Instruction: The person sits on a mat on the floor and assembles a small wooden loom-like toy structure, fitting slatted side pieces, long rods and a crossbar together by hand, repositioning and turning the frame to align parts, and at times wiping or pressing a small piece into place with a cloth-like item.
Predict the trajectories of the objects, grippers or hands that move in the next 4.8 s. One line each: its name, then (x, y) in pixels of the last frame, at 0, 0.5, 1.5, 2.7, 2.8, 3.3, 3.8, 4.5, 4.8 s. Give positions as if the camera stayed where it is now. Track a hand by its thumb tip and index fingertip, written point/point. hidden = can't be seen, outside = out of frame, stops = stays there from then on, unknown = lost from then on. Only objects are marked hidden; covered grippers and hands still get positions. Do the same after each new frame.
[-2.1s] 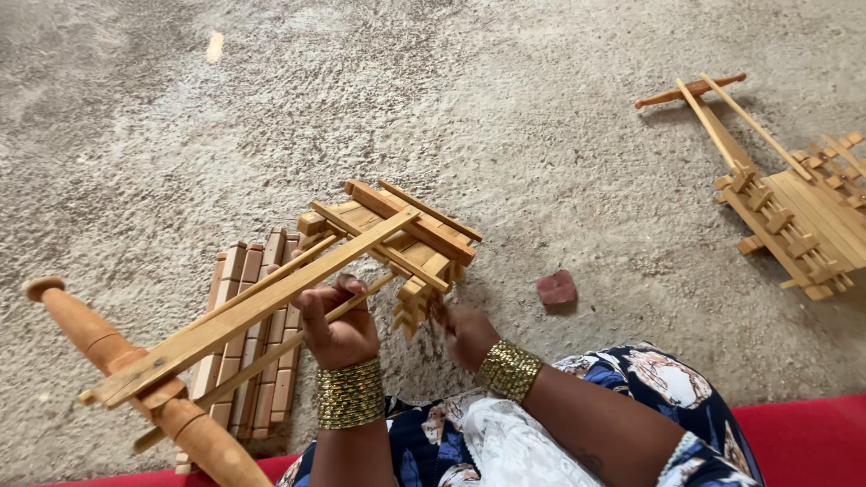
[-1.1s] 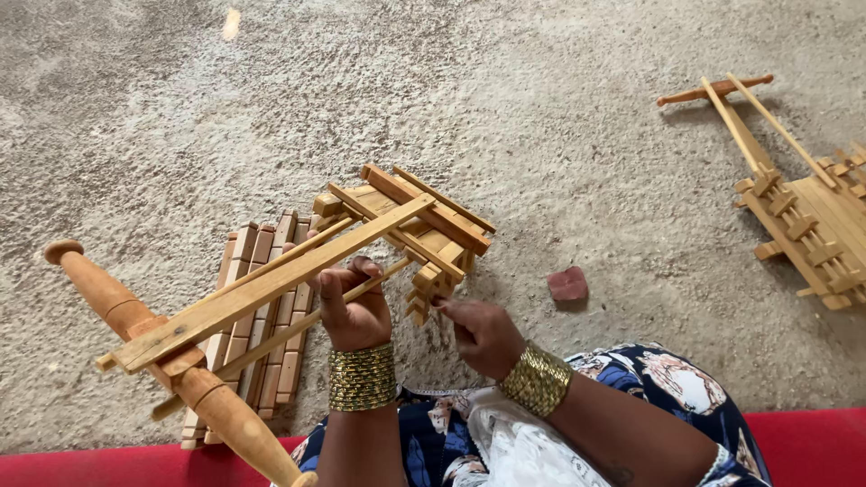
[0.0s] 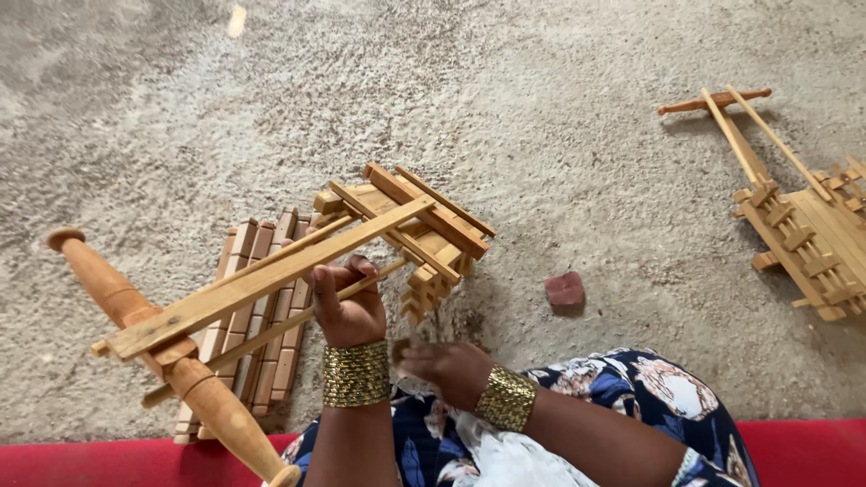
small folded sandpaper piece: (401, 350) (440, 299) (454, 291) (435, 315) (442, 319) (455, 286) (460, 271) (471, 269) (478, 274)
left hand: (316, 268)/(293, 233) (326, 267)/(296, 240) (314, 266)/(291, 234) (305, 273)/(272, 239) (306, 270)/(278, 236) stops
right hand: (420, 354)/(402, 368) (445, 307)/(439, 300) (462, 301)/(457, 302) (432, 320)/(425, 322) (443, 320)/(445, 327) (456, 293)/(450, 289) (461, 277)/(460, 285) (472, 267)/(473, 277) (480, 280)/(474, 284)

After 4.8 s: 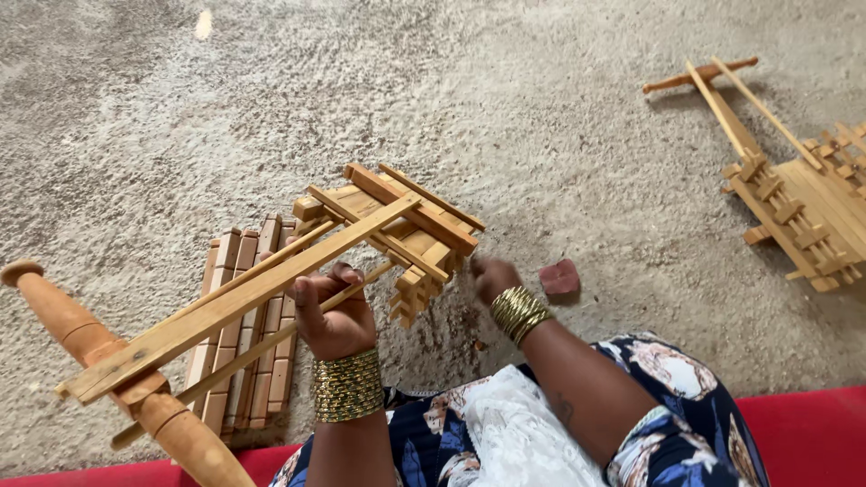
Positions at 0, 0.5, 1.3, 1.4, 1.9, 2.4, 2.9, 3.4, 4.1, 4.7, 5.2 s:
wooden toy bullock cart: (365, 227) (367, 225) (386, 235) (395, 240) (413, 246) (433, 256) (456, 272) (450, 276) (383, 303) (382, 297) (392, 296)
small folded sandpaper piece: (472, 266) (467, 268) (499, 255) (507, 245) (491, 215) (522, 203) (437, 260) (476, 247) (500, 225) (447, 318) (438, 231)
left hand: (298, 280)/(267, 246) (297, 284)/(263, 244) (279, 299)/(280, 227) (281, 300)/(287, 225) (287, 298)/(274, 232) (319, 294)/(303, 226) (344, 269)/(313, 232) (311, 261)/(275, 252) (270, 329)/(226, 269) (292, 288)/(290, 252) (280, 318)/(312, 287)
right hand: (475, 273)/(469, 277) (466, 265)/(464, 274) (498, 254)/(492, 245) (522, 239)/(512, 242) (506, 230)/(494, 207) (537, 219)/(516, 202) (452, 293)/(435, 268) (512, 266)/(486, 262) (533, 240)/(508, 237) (482, 321)/(447, 319) (454, 237)/(452, 252)

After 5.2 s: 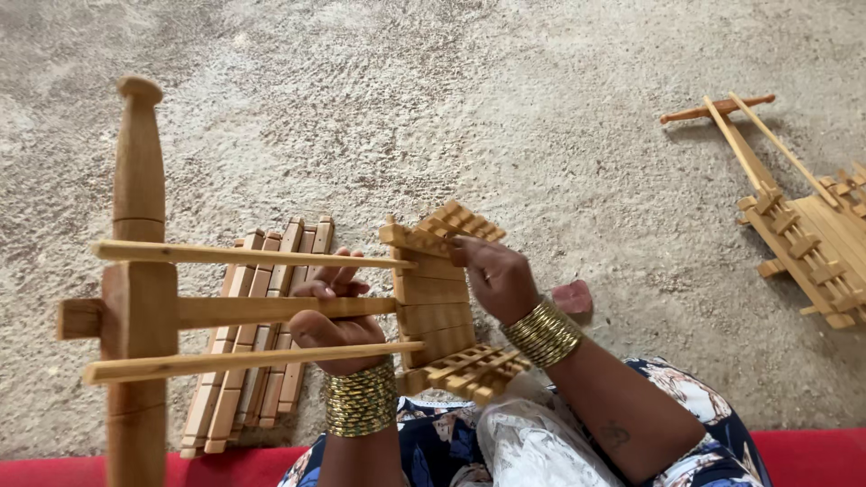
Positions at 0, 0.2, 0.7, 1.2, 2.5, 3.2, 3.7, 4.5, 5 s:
wooden toy bullock cart: (409, 304) (403, 296) (392, 296) (415, 301) (405, 299) (397, 300) (401, 290) (429, 236) (434, 223)
small folded sandpaper piece: (453, 245) (429, 274) (408, 286) (449, 274) (442, 286) (410, 288) (433, 301) (463, 286) (499, 238)
left hand: (300, 318)/(331, 291) (276, 309)/(314, 279) (286, 295)/(316, 279) (310, 311)/(341, 289) (306, 295)/(328, 284) (299, 293)/(323, 283) (367, 274)/(349, 259) (424, 223)/(425, 223) (452, 233)/(433, 231)
right hand: (469, 251)/(466, 266) (440, 294)/(430, 283) (424, 304)/(410, 295) (458, 287)/(447, 264) (451, 305)/(442, 303) (430, 306)/(414, 301) (451, 316)/(431, 310) (467, 291)/(466, 296) (490, 259)/(489, 274)

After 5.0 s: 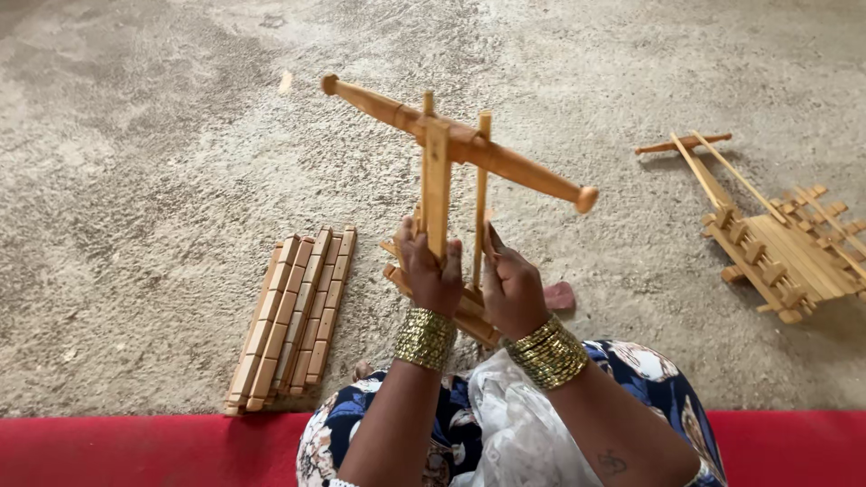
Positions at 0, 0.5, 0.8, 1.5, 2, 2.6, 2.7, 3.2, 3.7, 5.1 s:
wooden toy bullock cart: (440, 230) (457, 255) (467, 252) (479, 247) (480, 242) (487, 247) (486, 245) (484, 250) (462, 250) (490, 245)
small folded sandpaper piece: (492, 239) (481, 232) (494, 205) (516, 198) hidden hidden hidden (511, 221) (503, 201) (483, 274)
left hand: (454, 238)/(439, 237) (456, 268)/(435, 234) (466, 267)/(431, 226) (473, 272)/(434, 227) (474, 267)/(434, 227) (464, 263)/(443, 230) (459, 262)/(440, 229) (454, 265)/(436, 225) (441, 256)/(420, 228) (460, 254)/(415, 233)
right hand: (485, 256)/(484, 270) (490, 232)/(491, 205) (500, 204)/(497, 182) (515, 219)/(513, 183) (509, 237)/(515, 190) (511, 224)/(513, 181) (502, 243)/(502, 203) (501, 253)/(485, 230) (475, 231)/(459, 227) (483, 278)/(478, 274)

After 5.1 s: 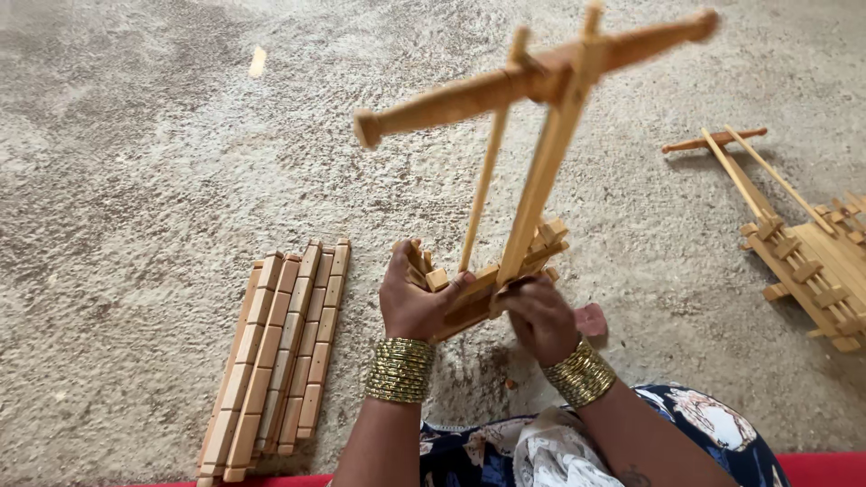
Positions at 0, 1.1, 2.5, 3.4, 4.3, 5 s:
wooden toy bullock cart: (511, 264) (439, 251) (449, 241) (440, 237) stops
small folded sandpaper piece: (502, 296) (489, 260) (505, 245) (502, 259) (464, 297) (435, 313)
left hand: (477, 276)/(421, 248) (408, 272)/(391, 272) (421, 275)/(391, 277) (415, 274)/(379, 286) (416, 269)/(383, 281) (413, 267)/(375, 284)
right hand: (503, 301)/(496, 297) (492, 277)/(489, 276) (519, 266)/(506, 254) (518, 278)/(501, 257) (482, 322)/(468, 312) (457, 328)/(436, 314)

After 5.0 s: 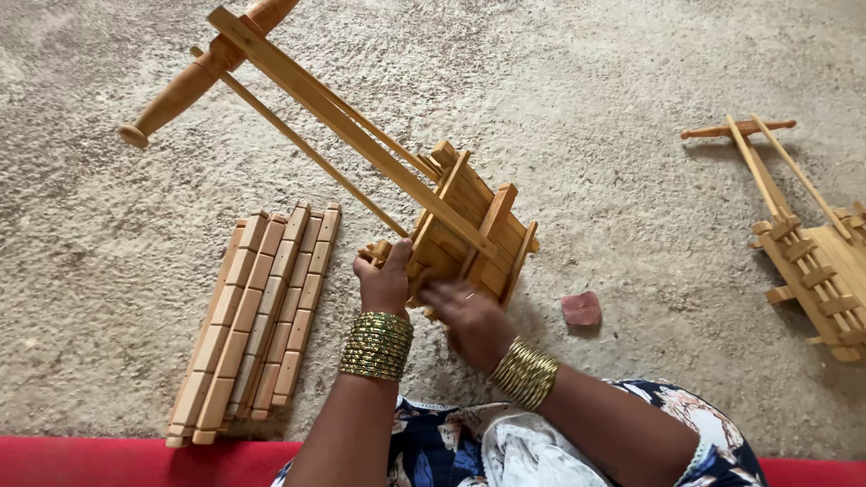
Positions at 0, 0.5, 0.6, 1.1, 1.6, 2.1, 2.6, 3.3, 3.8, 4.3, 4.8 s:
small folded sandpaper piece: (425, 288) (448, 249) (430, 269) (439, 232) (467, 184) (450, 183) (474, 191) (523, 230) (508, 251) (491, 314) (515, 256)
left hand: (406, 238)/(366, 253) (405, 244)/(371, 251) (402, 245)/(368, 256) (403, 236)/(369, 255) (404, 239)/(378, 248) (410, 244)/(385, 248) (417, 243)/(374, 256) (413, 242)/(386, 249) (412, 241)/(381, 247) (407, 239)/(378, 245) (400, 240)/(371, 247)
right hand: (446, 305)/(426, 289) (444, 282)/(448, 259) (438, 297)/(434, 282) (448, 262)/(443, 248) (475, 205)/(464, 196) (457, 208)/(450, 193) (490, 205)/(472, 197) (522, 238)/(509, 227) (517, 276)/(505, 248) (500, 337)/(497, 338) (526, 278)/(515, 275)

